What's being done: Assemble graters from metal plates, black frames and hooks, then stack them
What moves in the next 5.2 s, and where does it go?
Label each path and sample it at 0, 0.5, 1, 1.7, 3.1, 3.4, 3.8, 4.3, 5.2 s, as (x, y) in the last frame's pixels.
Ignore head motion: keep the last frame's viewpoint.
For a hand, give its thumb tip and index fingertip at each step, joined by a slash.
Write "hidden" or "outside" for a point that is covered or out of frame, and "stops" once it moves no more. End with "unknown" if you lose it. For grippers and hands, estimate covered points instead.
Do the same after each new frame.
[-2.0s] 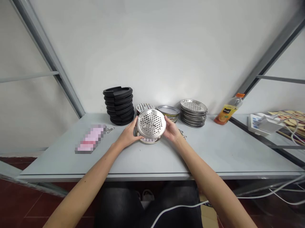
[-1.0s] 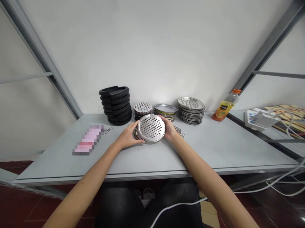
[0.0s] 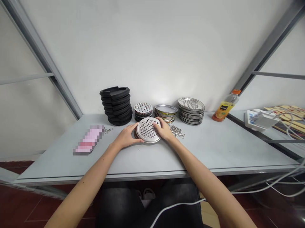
right hand: (153, 123)/(154, 118) (153, 125)/(154, 119) (152, 125)/(153, 118) (151, 128)/(153, 121) (150, 129)/(151, 122) (151, 128)/(151, 122) (150, 131)/(151, 124) (150, 131)/(151, 127) (150, 129)/(151, 127)

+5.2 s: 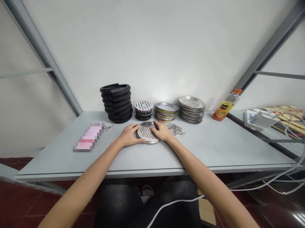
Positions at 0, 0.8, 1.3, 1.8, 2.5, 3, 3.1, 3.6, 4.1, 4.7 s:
round perforated metal grater plate with backing: (149, 132) (149, 133) (149, 131) (148, 133) (149, 127) (145, 122) (144, 122) (143, 123) (143, 116) (145, 121)
left hand: (145, 142)/(141, 125) (145, 142)/(141, 125) (145, 142)/(142, 123) (144, 145)/(142, 125) (143, 132)/(143, 124) (134, 120)/(135, 122) (136, 122)/(136, 121) (135, 120)/(134, 120) (133, 118)/(135, 120) (139, 124)/(138, 128)
right hand: (151, 127)/(152, 125) (150, 128)/(152, 127) (151, 126)/(152, 125) (151, 127)/(152, 125) (154, 119)/(150, 123) (151, 124)/(150, 120) (151, 125)/(151, 121) (150, 124)/(149, 120) (153, 121)/(151, 122) (157, 117)/(152, 118)

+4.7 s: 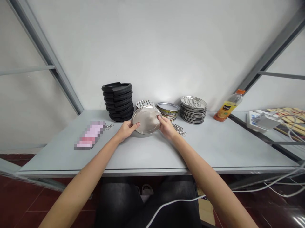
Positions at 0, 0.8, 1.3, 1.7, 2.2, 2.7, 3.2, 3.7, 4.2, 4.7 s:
round perforated metal grater plate with backing: (146, 120) (144, 116) (146, 123) (147, 123) (144, 121) (146, 122) (146, 128) stops
left hand: (141, 123)/(139, 127) (136, 119)/(137, 117) (142, 126)/(142, 121) (142, 126)/(142, 121) (136, 119)/(137, 118) (141, 125)/(140, 119) (144, 134)/(143, 123) (145, 136)/(141, 118) (145, 138)/(142, 119) (145, 141)/(143, 121)
right hand: (158, 116)/(154, 117) (154, 120)/(153, 123) (157, 122)/(154, 115) (153, 126)/(151, 121) (151, 125)/(152, 125) (153, 125)/(151, 121) (154, 132)/(148, 126) (154, 121)/(154, 117) (154, 123)/(154, 118) (153, 126)/(153, 119)

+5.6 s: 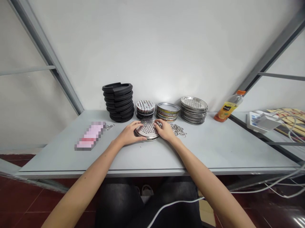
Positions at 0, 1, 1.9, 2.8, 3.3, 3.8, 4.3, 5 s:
round perforated metal grater plate with backing: (148, 130) (147, 131) (147, 131) (148, 129) (146, 125) (147, 126) (148, 124) (145, 119)
left hand: (146, 139)/(144, 125) (146, 141)/(145, 127) (145, 135)/(145, 128) (146, 139)/(146, 127) (143, 130)/(143, 122) (142, 128)/(143, 123) (141, 125)/(141, 124) (136, 119)/(136, 118)
right hand: (154, 123)/(153, 122) (154, 126)/(153, 124) (150, 130)/(150, 122) (151, 125)/(148, 123) (151, 128)/(150, 122) (151, 129)/(150, 124) (154, 124)/(154, 119) (151, 127)/(150, 126)

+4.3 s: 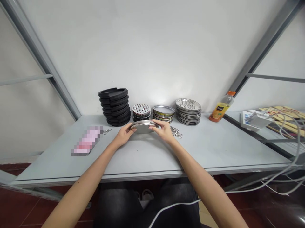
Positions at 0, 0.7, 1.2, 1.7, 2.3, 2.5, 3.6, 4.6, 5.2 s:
round perforated metal grater plate with backing: (143, 127) (140, 122) (147, 124) (144, 128) (147, 125) (147, 127) (144, 134) stops
left hand: (137, 128)/(137, 127) (132, 123)/(132, 122) (134, 125)/(135, 122) (134, 126)/(135, 127) (135, 128)/(136, 121) (138, 131)/(139, 123) (142, 147)/(141, 124) (106, 100)/(104, 93) (100, 98)/(100, 94)
right hand: (149, 127)/(149, 122) (146, 130)/(146, 129) (155, 120)/(154, 119) (158, 117)/(150, 124) (154, 126)/(153, 121) (154, 128)/(152, 123) (147, 131)/(146, 129) (151, 125)/(147, 128) (150, 126)/(147, 128)

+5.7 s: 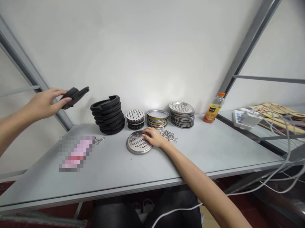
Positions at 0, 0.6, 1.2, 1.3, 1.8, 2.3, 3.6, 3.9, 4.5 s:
round perforated metal grater plate with backing: (140, 142) (146, 139) (151, 127) (148, 130) (142, 139) (142, 140) (140, 141) stops
black round plastic frame: (75, 98) (124, 142) (131, 147) (133, 145) (133, 145) (134, 146) (135, 144) stops
left hand: (72, 100)/(70, 93) (118, 153)/(126, 143) (124, 161)/(131, 156) (127, 160)/(132, 154) (134, 133)/(138, 134) (135, 152)/(135, 135) (132, 155)/(132, 134) stops
right hand: (143, 135)/(142, 135) (143, 147)/(139, 138) (156, 124)/(151, 124) (151, 131)/(148, 128) (142, 153)/(137, 141) (147, 134)/(146, 132) (145, 151)/(144, 133) stops

